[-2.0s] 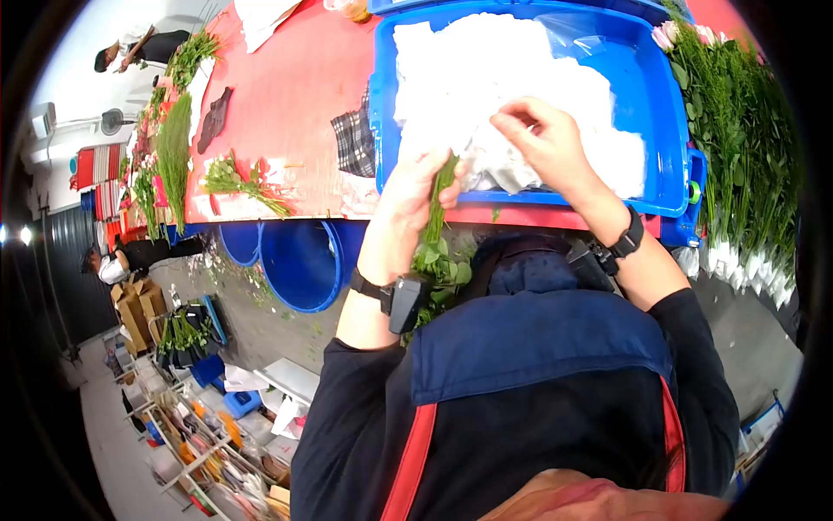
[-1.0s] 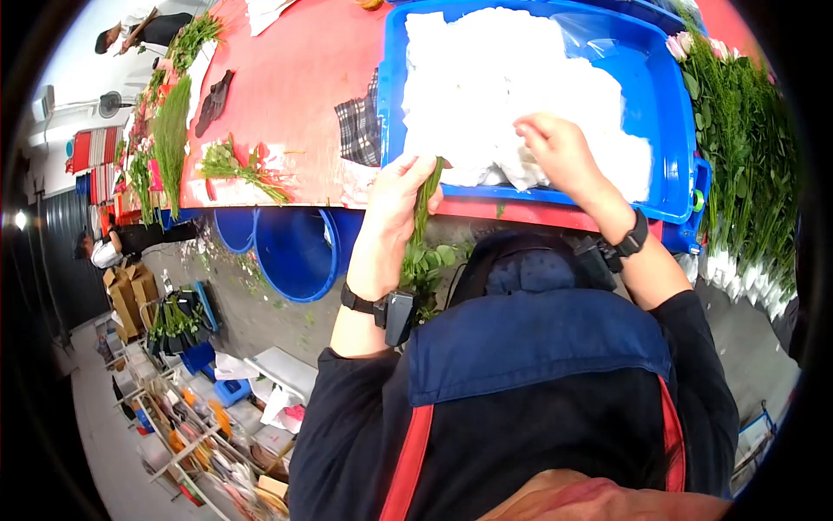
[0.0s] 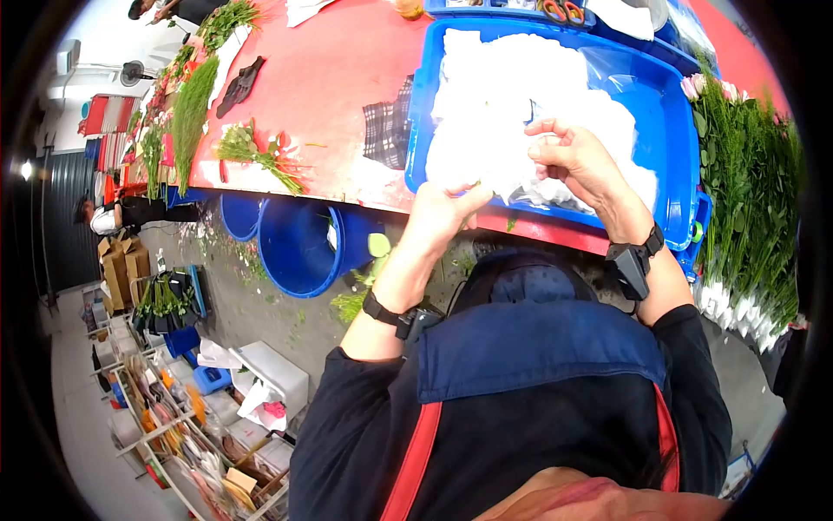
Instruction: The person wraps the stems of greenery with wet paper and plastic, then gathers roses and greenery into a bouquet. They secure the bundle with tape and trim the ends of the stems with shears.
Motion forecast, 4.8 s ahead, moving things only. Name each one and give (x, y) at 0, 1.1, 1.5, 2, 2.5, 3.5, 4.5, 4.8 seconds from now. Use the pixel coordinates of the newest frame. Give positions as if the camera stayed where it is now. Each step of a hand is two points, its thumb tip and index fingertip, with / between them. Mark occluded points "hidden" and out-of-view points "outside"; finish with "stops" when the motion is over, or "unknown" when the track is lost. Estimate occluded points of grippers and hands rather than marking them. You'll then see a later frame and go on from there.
bouquet of roses and greenery: (384, 267) (425, 246) (525, 295) (579, 309) (645, 343) (570, 354) (597, 304) (781, 229)
clear plastic bag: (501, 163) (469, 161) (590, 207) (672, 287) (713, 328) (670, 344) hidden hidden
strip of clear tape: hidden hidden hidden hidden (699, 308) (660, 331) hidden hidden
left hand: (488, 191)/(488, 190) (458, 178)/(464, 172) (583, 233)/(576, 223) (649, 302)/(638, 296) (692, 348)/(678, 343) (640, 354)/(630, 347) (661, 318)/(658, 314) (734, 358)/(746, 349)
right hand: (535, 152)/(528, 133) (465, 228)/(473, 220) (565, 251)/(567, 244) (695, 273)/(695, 272) (698, 324)/(702, 315) (674, 326)/(662, 307) (670, 351)/(680, 339) (726, 355)/(735, 353)

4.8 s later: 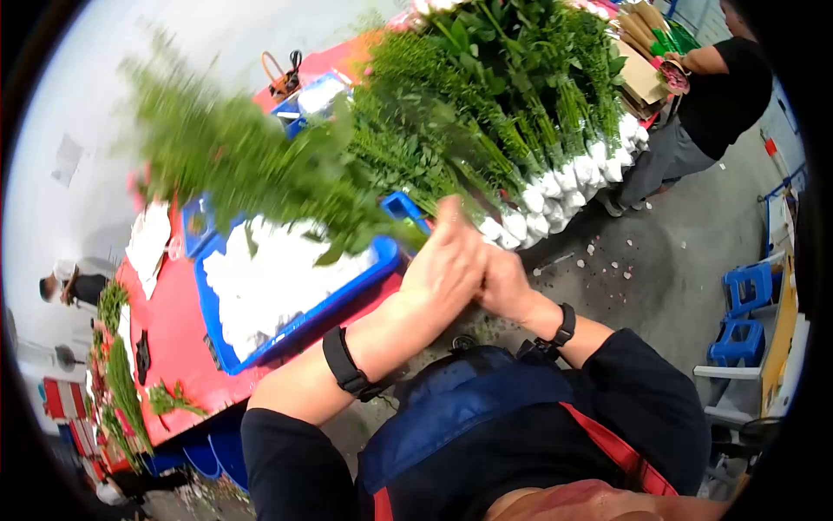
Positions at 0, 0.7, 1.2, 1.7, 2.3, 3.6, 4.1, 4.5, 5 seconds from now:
bouquet of roses and greenery: (299, 176) (606, 58) hidden hidden hidden hidden hidden hidden hidden
bouquet of roses and greenery: (173, 400) (173, 400) (173, 400) (170, 403) (173, 407) (202, 431) (268, 407) (278, 394) (275, 380)
left hand: (461, 267)/(464, 243) (375, 326)/(371, 304) (282, 390)/(274, 384) (187, 405)/(192, 414) (185, 415)/(185, 418) (227, 423)/(233, 429) (285, 371)/(285, 375) (257, 338)/(259, 341) (263, 321)/(259, 321)
right hand: (460, 275)/(465, 260) (611, 131)/(621, 133) (573, 130)/(587, 122) (268, 306)/(261, 300) (170, 390)/(167, 388) (233, 410)/(243, 398) (276, 353)/(268, 346) (261, 322)/(258, 317) (258, 312)/(271, 316)

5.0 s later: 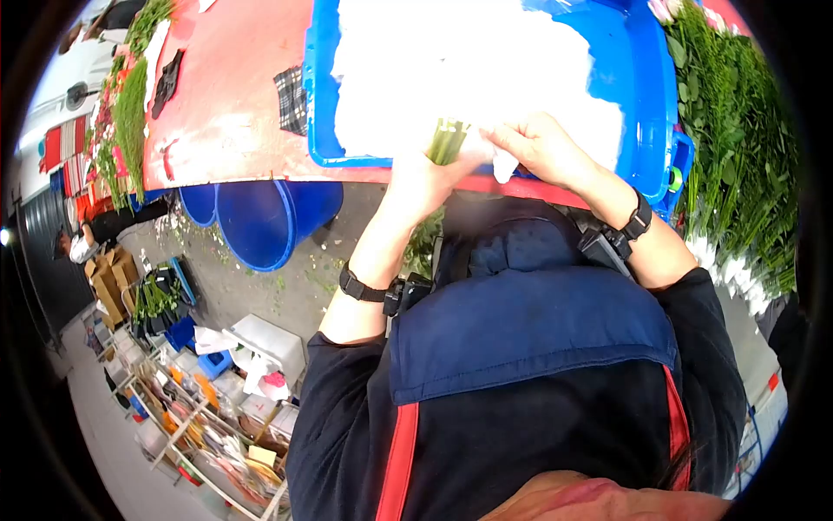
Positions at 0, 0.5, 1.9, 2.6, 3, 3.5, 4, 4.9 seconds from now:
bouquet of roses and greenery: (423, 234) (492, 185) (572, 143) (520, 140) (531, 160) (589, 192) (583, 188) (330, 196)
wet white paper: (502, 159) (587, 139) (563, 126) (602, 78) (613, 67) (558, 124) (545, 110) (367, 69)
left hand: (476, 156)/(463, 146) (491, 142)/(474, 136) (539, 142)/(533, 129) (527, 136)/(510, 147) (556, 135)/(527, 158) (566, 151)/(552, 157) (520, 118)/(531, 119) (356, 76)/(374, 78)
right hand: (484, 140)/(496, 158) (582, 131)/(590, 123) (553, 143)/(554, 106) (614, 82)/(605, 69) (625, 80)/(614, 55) (552, 123)/(541, 98) (527, 126)/(513, 95) (459, 78)/(464, 64)

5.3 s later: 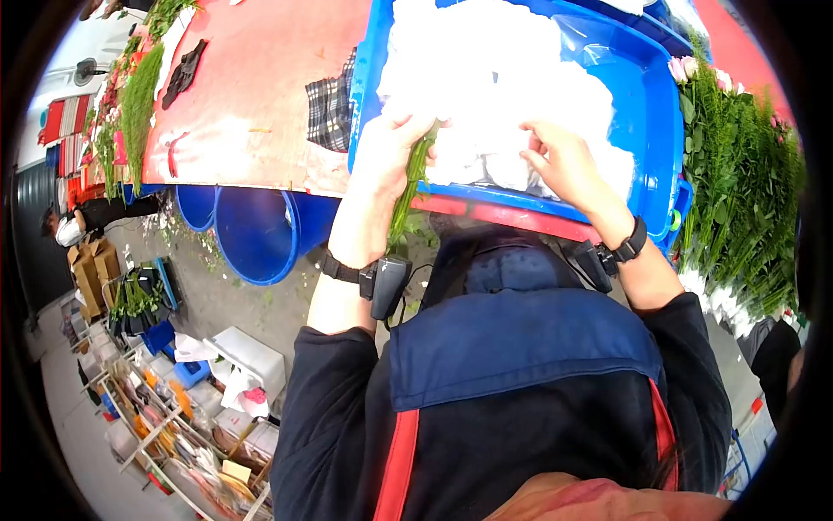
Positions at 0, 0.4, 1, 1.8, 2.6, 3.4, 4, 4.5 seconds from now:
bouquet of roses and greenery: (406, 208) (433, 231) (468, 260) (550, 286) (418, 340) (400, 360) (465, 381) (547, 366)
clear plastic bag: hidden hidden (523, 161) (579, 175) (552, 225) (416, 294) (528, 302) (628, 288)
wet white paper: (436, 107) (479, 136) (513, 162) (582, 185) (538, 221) (400, 268) (548, 271) (641, 283)
left hand: (431, 112)/(441, 113) (474, 142)/(479, 150) (502, 171)/(508, 171) (579, 200)/(579, 191) (534, 243)/(530, 241) (409, 283)/(377, 254) (524, 330)/(528, 309) (616, 324)/(607, 311)
right hand: (527, 152)/(528, 143) (542, 156)/(545, 131) (561, 157)/(565, 150) (581, 164)/(590, 162) (588, 236)/(583, 208) (444, 339)/(440, 315) (495, 363)/(510, 350) (600, 327)/(601, 318)

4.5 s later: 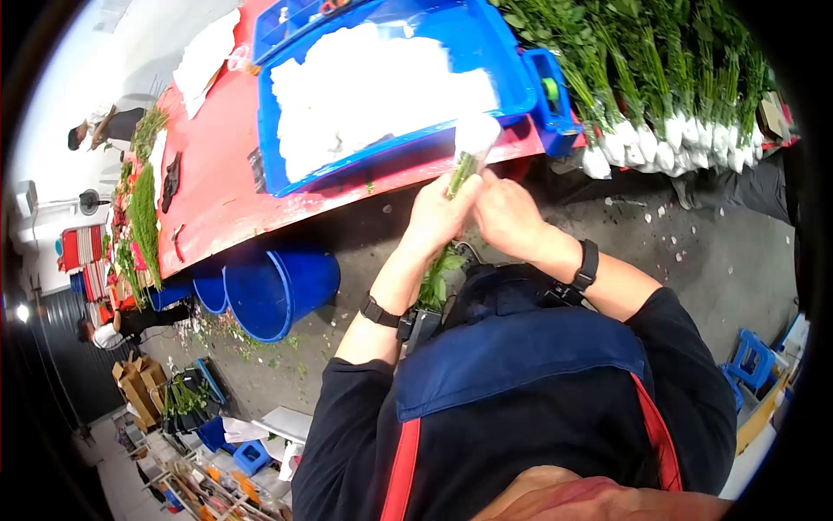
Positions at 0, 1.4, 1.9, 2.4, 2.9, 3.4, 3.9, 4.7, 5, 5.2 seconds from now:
bouquet of roses and greenery: (439, 267) (483, 240) (477, 309) (491, 397) (510, 412) hidden hidden hidden hidden hidden
clear plastic bag: (472, 146) (572, 137) (597, 225) (579, 289) (709, 219) (771, 169) hidden hidden hidden hidden
wet white paper: (478, 132) (578, 130) (603, 220) (582, 282) hidden hidden hidden hidden hidden hidden
strip of clear tape: hidden (570, 156) (578, 226) hidden hidden hidden hidden hidden hidden hidden
left hand: (479, 184)/(475, 183) (561, 170)/(541, 174) (568, 260)/(552, 260) (547, 316)/(537, 318) (623, 358)/(620, 352) (639, 319)/(658, 296) (531, 419)/(523, 419) (343, 417)/(346, 418) (352, 431)/(356, 431) (338, 438)/(341, 437)
right hand: (477, 202)/(478, 195) (574, 179)/(571, 178) (589, 200)/(557, 194) (576, 325)/(573, 331) (629, 359)/(632, 350) (770, 157)/(776, 155) (683, 83)/(680, 65) (285, 316)/(286, 311) (240, 325)/(241, 323) (219, 327)/(220, 324)

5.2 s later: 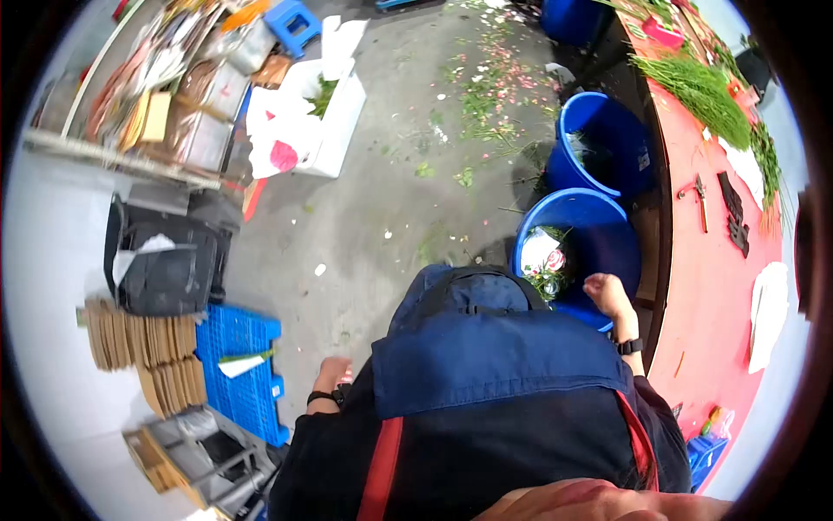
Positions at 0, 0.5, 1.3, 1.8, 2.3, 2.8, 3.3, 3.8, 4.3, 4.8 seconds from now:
few long rose stems: hidden hidden (644, 18) (644, 18) (658, 7) (677, 1) stops
thin greenery sprig: hidden hidden hidden (661, 50) (661, 50) (658, 55) (663, 50) (661, 37) (667, 40) (686, 84)
feathery greenery stem: hidden hidden hidden hidden hidden hidden hidden (685, 89) (693, 96) (708, 93)
left hand: (348, 361)/(350, 365) (377, 86)/(371, 89) (498, 1)/(493, 3) outside (626, 1)/outside (644, 14)/(644, 17) (652, 32)/(648, 34) (664, 26)/(662, 31) (669, 29)/(667, 34) (692, 73)/(691, 80)
right hand: (587, 288)/(588, 282) (577, 132)/(579, 131) (614, 25)/(617, 29) (613, 2)/(617, 9) (644, 34)/(645, 40) (646, 44)/(648, 49) (656, 39)/(655, 44) (669, 78)/(669, 83) (685, 83)/(684, 88) (704, 82)/(702, 86)

